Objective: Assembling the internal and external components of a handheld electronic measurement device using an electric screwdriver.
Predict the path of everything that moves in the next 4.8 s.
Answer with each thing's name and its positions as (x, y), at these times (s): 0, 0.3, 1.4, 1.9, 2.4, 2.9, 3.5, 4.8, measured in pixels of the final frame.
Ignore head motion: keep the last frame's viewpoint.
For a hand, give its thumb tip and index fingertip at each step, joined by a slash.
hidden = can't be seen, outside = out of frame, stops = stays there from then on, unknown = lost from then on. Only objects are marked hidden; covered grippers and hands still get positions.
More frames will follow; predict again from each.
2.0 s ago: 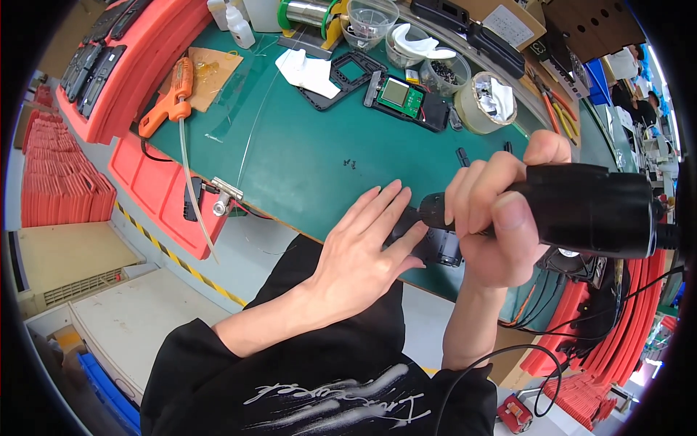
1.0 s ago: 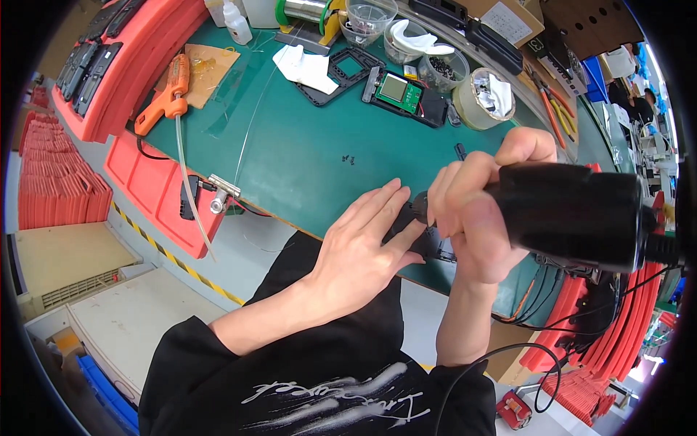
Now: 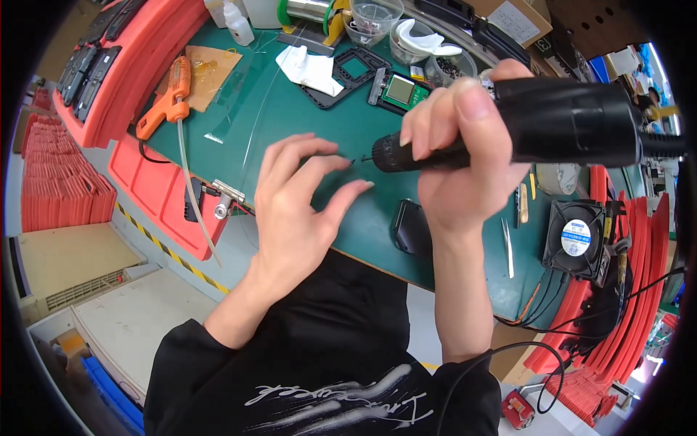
black electric screwdriver: (517, 129) (541, 160) (552, 279) (540, 289) (528, 290) (521, 301) (517, 294) (571, 308)
dark handheld device with open battery compartment: (416, 229) (416, 229) (424, 233) (426, 231) (422, 228) (426, 227) (424, 232) (431, 241)
left hand: (353, 186)/(341, 166) (355, 177)/(350, 165) (408, 253)/(431, 200) (406, 252)/(435, 210) (418, 251)/(433, 212) (412, 252)/(435, 212) (417, 250)/(436, 217) (420, 261)/(440, 214)
right hand: (469, 88)/(487, 49) (522, 128)/(521, 64) (545, 292)/(564, 206) (496, 293)/(536, 221) (425, 272)/(505, 225) (456, 338)/(516, 230) (551, 385)/(509, 234) (576, 340)/(621, 253)

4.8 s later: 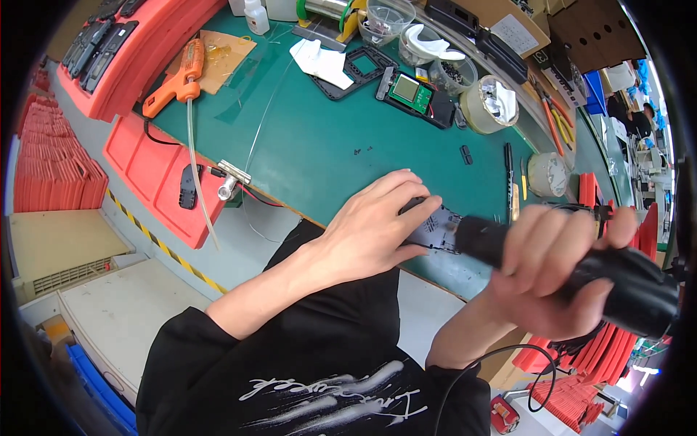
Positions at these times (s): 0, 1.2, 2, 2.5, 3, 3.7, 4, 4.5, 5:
black electric screwdriver: (566, 270) (559, 237) (558, 238) (554, 238) (570, 236) (558, 214) (554, 215) (562, 215) (481, 104)
dark handheld device with open battery compartment: (429, 229) (432, 225) (432, 225) (432, 225) (432, 225) (432, 225) (431, 225) (431, 225) (415, 230)
left hand: (416, 251)/(437, 205) (410, 221)/(407, 210) (406, 221)/(406, 212) (406, 221)/(411, 211) (423, 243)/(432, 197) (420, 250)/(432, 204) (420, 250)/(432, 203) (421, 249)/(433, 203) (412, 250)/(425, 208)
right hand: (575, 299)/(606, 221) (583, 259)/(596, 182) (577, 257)/(592, 182) (573, 262)/(590, 188) (565, 224)/(583, 170) (528, 177)/(547, 150) (516, 175)/(538, 156) (579, 202)/(589, 159) (413, 86)/(436, 50)

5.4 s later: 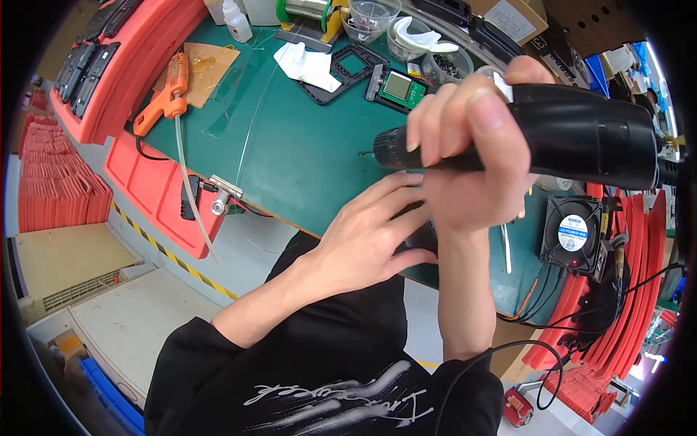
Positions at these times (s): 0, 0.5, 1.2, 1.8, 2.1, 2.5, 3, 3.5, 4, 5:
black electric screwdriver: (523, 136) (538, 153) (553, 190) (570, 209) (580, 250) (572, 292) (555, 286) (546, 300) (541, 295) (542, 200)
tiny black screw: (362, 154) (387, 165) (388, 180) hidden hidden hidden hidden hidden hidden hidden
tiny black screw: hidden hidden hidden hidden hidden (368, 162) (368, 162) (368, 162) (368, 162) (375, 186)
left hand: (423, 248)/(429, 210) (370, 169)/(366, 155) (368, 185)/(368, 173) (383, 200)/(383, 188) (413, 235)/(420, 182) (420, 257)/(437, 205) (417, 257)/(435, 207) (415, 257)/(435, 207) (415, 257)/(438, 208) (367, 202)/(355, 190)
right hand: (490, 89)/(499, 45) (528, 128)/(532, 77) (575, 179)/(577, 111) (575, 210)/(588, 142) (582, 258)/(603, 198) (564, 308)/(600, 250) (538, 295)/(566, 243) (497, 293)/(544, 246) (494, 295)/(545, 242) (538, 183)/(554, 112)

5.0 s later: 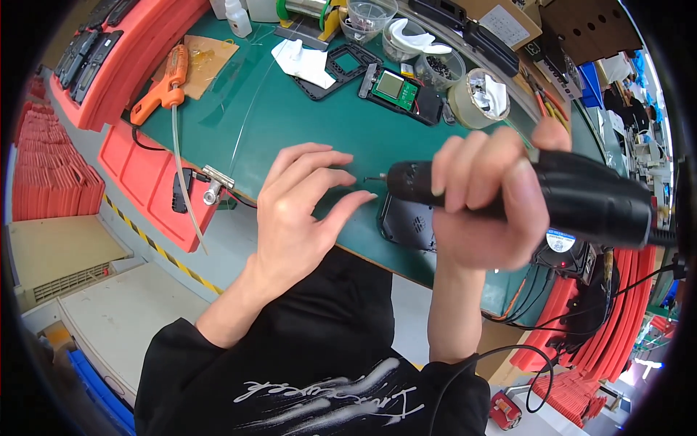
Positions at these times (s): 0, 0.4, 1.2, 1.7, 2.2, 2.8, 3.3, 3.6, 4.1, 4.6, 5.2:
black electric screwdriver: (528, 194) (545, 240) (578, 257) (570, 247) (568, 246) (592, 209) (554, 134) stops
dark handheld device with open battery compartment: (414, 226) (414, 226) (414, 226) (422, 228) (423, 225) (426, 228) (423, 232) (425, 230) (424, 235) (423, 240) (426, 246)
metal tweezers: (490, 220) (490, 220) (490, 220) (490, 220) (490, 220) (490, 220) (490, 220) (510, 221) (514, 59) (474, 171) (484, 48)
left hand: (357, 197)/(346, 184) (365, 205)/(363, 195) (396, 251)/(409, 190) (401, 253)/(419, 201) (400, 252)/(417, 200) (403, 254)/(432, 199) (405, 259)/(435, 208) (406, 261)/(437, 213) (405, 266)/(435, 218) (406, 262)/(429, 226) (405, 268)/(427, 237)
right hand: (523, 176)/(541, 109) (565, 259)/(587, 169) (578, 258)/(598, 204) (555, 227)/(575, 199) (541, 217)/(566, 198) (584, 189)/(600, 154) (520, 231)/(534, 224) (506, 241)/(509, 243) (513, 92)/(526, 90) (457, 192)/(467, 183) (479, 74)/(482, 66)

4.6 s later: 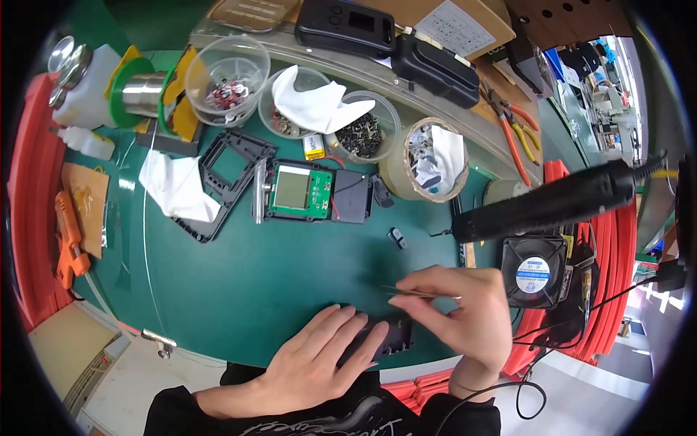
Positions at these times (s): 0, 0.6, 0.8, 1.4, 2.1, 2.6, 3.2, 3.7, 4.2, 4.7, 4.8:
metal tweezers: (423, 293) (435, 110) (431, 116) (410, 121) (407, 119) (443, 143) (438, 296) (432, 298) (466, 322) (448, 309) (448, 309)
tiny black screw: hidden hidden hidden hidden hidden hidden hidden hidden (428, 270) (431, 286) (432, 289)
right hand: (405, 298)/(417, 285) (425, 132)/(428, 118) (423, 137)/(425, 124) (409, 139)/(412, 131) (405, 132)/(407, 123) (432, 151)/(444, 132) (429, 294)/(438, 282) (434, 303)/(437, 291) (468, 320)/(474, 314) (520, 271)/(544, 235) (543, 229)/(564, 189)

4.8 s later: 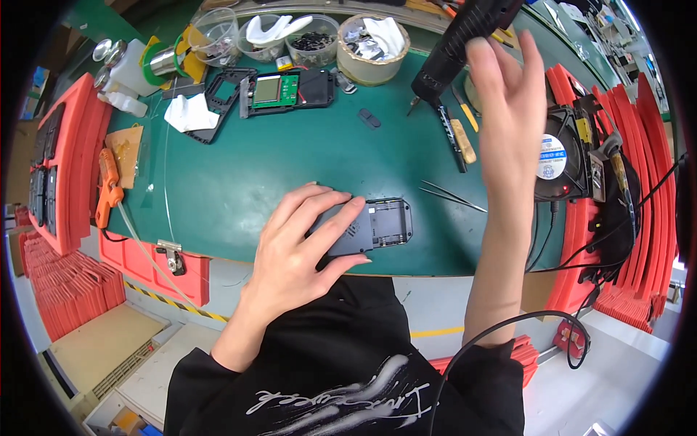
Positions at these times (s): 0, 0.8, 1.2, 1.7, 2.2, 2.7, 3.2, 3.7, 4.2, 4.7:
black electric screwdriver: (457, 46) (533, 134) (528, 223) (496, 251) (490, 252) (519, 260) (546, 249) (520, 255) (489, 264) (495, 264)
tiny black screw: (404, 154) (397, 164) hidden hidden hidden hidden (387, 222) (365, 233) (347, 233) hidden
left hand: (356, 258)/(360, 203) (361, 260)/(362, 205) (370, 235)/(364, 209) (361, 229)/(353, 219) (359, 230)/(354, 221) (373, 252)/(367, 204) (356, 261)/(360, 199) stops
right hand: (482, 49)/(511, 31) (517, 103)/(522, 71) (577, 230)/(591, 128) (543, 301)/(584, 164) (533, 307)/(580, 164) (618, 345)/(606, 168) (640, 323)/(619, 188) (600, 349)/(568, 202) (499, 328)/(533, 222) (486, 296)/(534, 212)

